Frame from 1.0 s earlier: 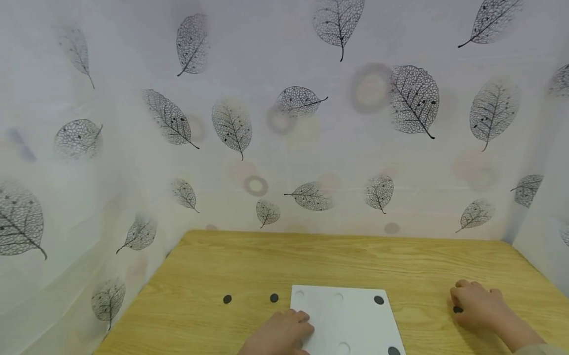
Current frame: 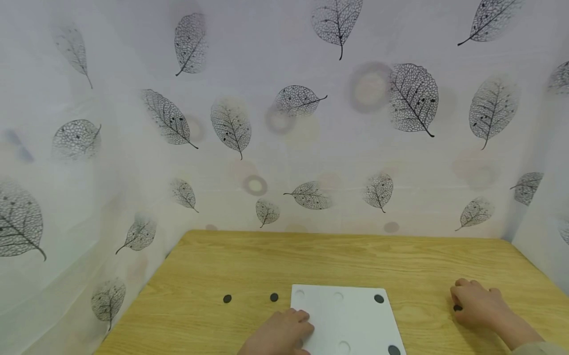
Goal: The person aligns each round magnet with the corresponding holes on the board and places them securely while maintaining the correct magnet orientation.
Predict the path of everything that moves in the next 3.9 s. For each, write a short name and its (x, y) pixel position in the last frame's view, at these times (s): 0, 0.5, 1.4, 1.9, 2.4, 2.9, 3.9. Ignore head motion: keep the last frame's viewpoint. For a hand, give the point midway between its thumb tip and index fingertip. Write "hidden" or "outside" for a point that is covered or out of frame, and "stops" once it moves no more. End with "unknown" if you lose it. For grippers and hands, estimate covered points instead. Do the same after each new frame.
round black magnet: (458, 308) (459, 308) (456, 307) (446, 307) (440, 309) (435, 310) (423, 315)
right hand: (461, 309) (463, 309) (463, 309) (451, 309) (445, 312) (439, 314) (425, 319)

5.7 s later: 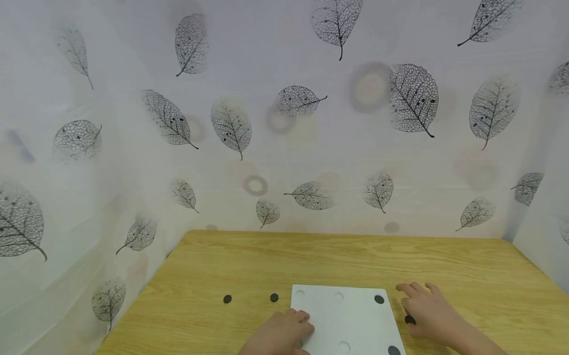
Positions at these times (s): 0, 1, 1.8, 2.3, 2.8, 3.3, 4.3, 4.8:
round black magnet: (410, 319) (399, 320) (392, 323) (387, 324) (382, 326) (378, 329) (371, 332) (367, 335)
right hand: (413, 323) (404, 323) (397, 328) (391, 330) (387, 331) (382, 334) (373, 337) (367, 340)

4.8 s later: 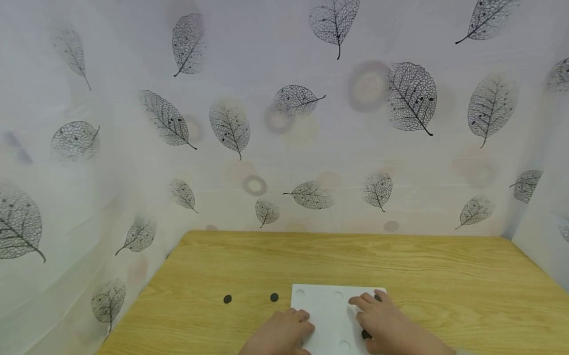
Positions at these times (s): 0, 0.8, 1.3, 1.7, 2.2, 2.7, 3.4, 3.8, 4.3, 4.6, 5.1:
round black magnet: (366, 334) (360, 339) (354, 341) (351, 343) (349, 343) (346, 345) stops
right hand: (367, 339) (363, 343) (356, 345) (351, 348) (348, 348) (345, 350) stops

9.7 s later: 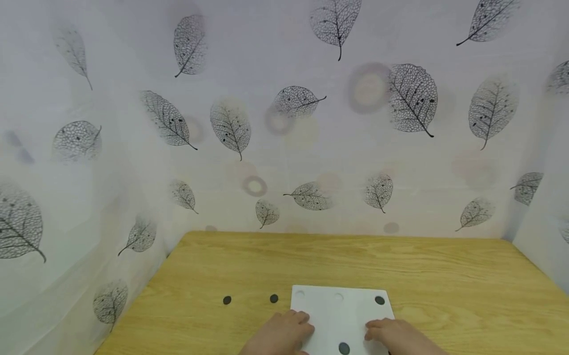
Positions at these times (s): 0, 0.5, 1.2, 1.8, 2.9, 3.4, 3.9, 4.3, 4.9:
left hand: (310, 350) (311, 351) (311, 350) (311, 351) (311, 346) (304, 323) (295, 321) (288, 323) (276, 333)

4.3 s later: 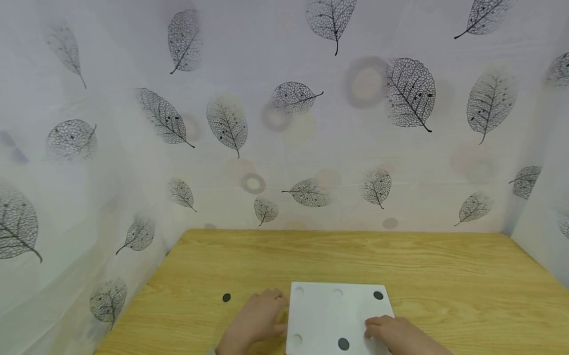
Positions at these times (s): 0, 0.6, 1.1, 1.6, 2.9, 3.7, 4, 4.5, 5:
round black magnet: hidden (278, 329) (278, 329) (278, 331) (278, 332) (279, 326) (279, 325) (283, 327) (296, 324)
left hand: (287, 320) (275, 330) (274, 334) (273, 335) (274, 338) (276, 331) (277, 332) (285, 331) (294, 331)

